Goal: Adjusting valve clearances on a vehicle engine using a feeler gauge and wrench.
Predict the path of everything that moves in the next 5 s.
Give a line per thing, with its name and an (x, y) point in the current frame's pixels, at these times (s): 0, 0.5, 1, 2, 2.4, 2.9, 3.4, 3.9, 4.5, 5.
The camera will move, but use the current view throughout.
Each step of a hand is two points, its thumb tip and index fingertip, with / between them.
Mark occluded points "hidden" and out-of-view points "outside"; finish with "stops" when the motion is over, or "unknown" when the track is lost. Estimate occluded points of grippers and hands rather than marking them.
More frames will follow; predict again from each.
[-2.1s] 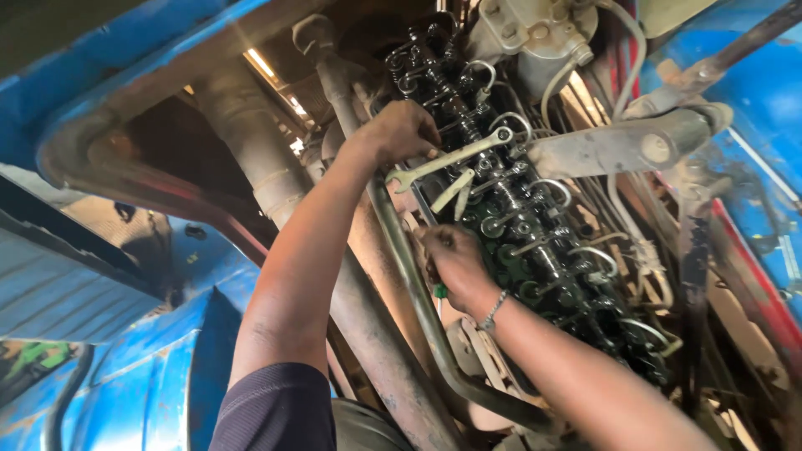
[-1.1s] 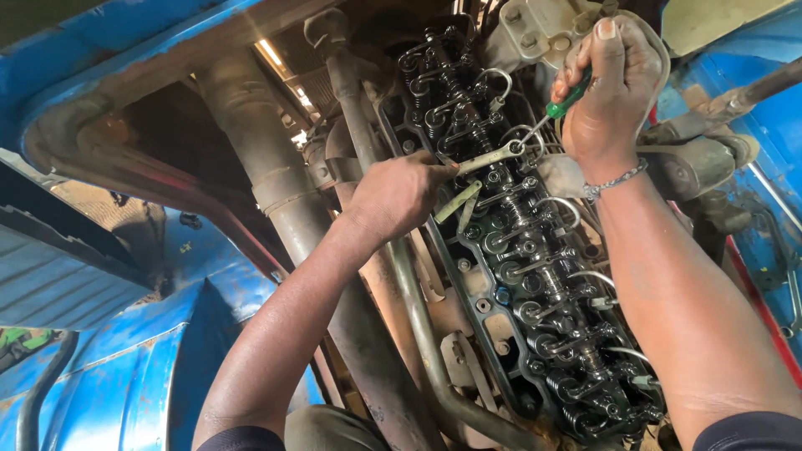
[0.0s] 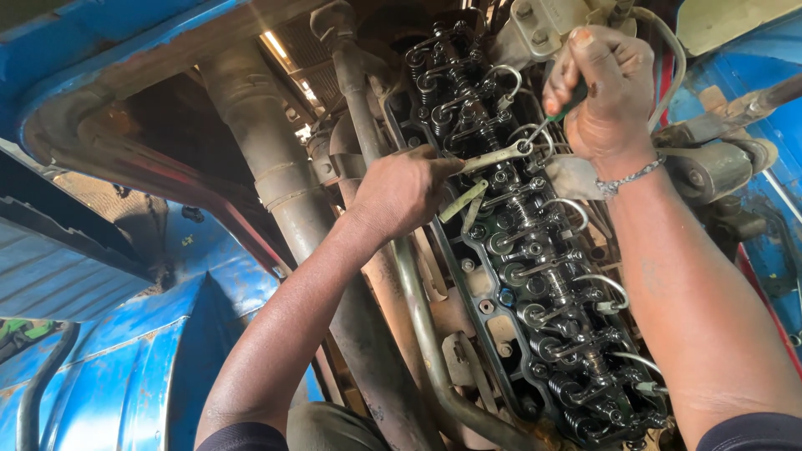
silver combination wrench: (470, 164) (469, 158) (468, 150) (491, 101) (485, 103) (486, 114) (469, 156) (475, 162) (482, 169) (488, 170)
left hand: (442, 190)/(458, 160) (433, 172)/(457, 152) (430, 155)/(453, 141) (480, 72)/(484, 81) (475, 77)/(483, 78) (463, 98)/(465, 108) (447, 164)/(465, 155) (447, 175)/(474, 153) (462, 182)/(471, 170) (481, 181)/(479, 156)
right hand: (583, 32)/(575, 89) (593, 27)/(584, 98) (590, 24)/(583, 95) (589, 16)/(578, 87) (592, 18)/(580, 86) (597, 18)/(585, 93) (602, 20)/(586, 95) (612, 18)/(590, 86) (605, 16)/(589, 80) (603, 17)/(588, 80)

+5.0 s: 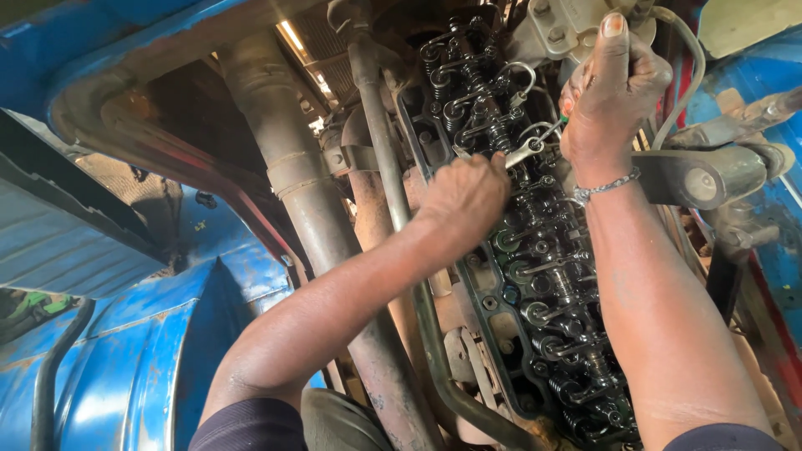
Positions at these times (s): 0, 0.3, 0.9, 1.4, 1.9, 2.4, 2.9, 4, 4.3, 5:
silver combination wrench: (496, 168) (487, 157) (481, 141) (479, 137) (476, 128) (476, 128) (490, 133) (485, 176) (480, 174) (475, 178)
green-handled screwdriver: (564, 119) (564, 120) (558, 120) (555, 120) (553, 119) (552, 122) (568, 129) (556, 129) (559, 135) (557, 149)
left hand: (488, 179)/(488, 154) (478, 156)/(489, 134) (480, 139)/(464, 136) (460, 134)/(490, 126) (486, 149)/(452, 121) (486, 148)/(454, 120) (494, 137)/(456, 126) (473, 175)/(461, 168) (474, 175)/(464, 160) (440, 184)/(440, 185)
right hand: (619, 18)/(601, 82) (619, 19)/(601, 84) (608, 21)/(594, 91) (600, 27)/(591, 101) (598, 23)/(590, 99) (591, 29)/(582, 99) (596, 47)/(589, 107) (586, 30)/(580, 91) (587, 41)/(582, 99) (548, 48)/(549, 94)

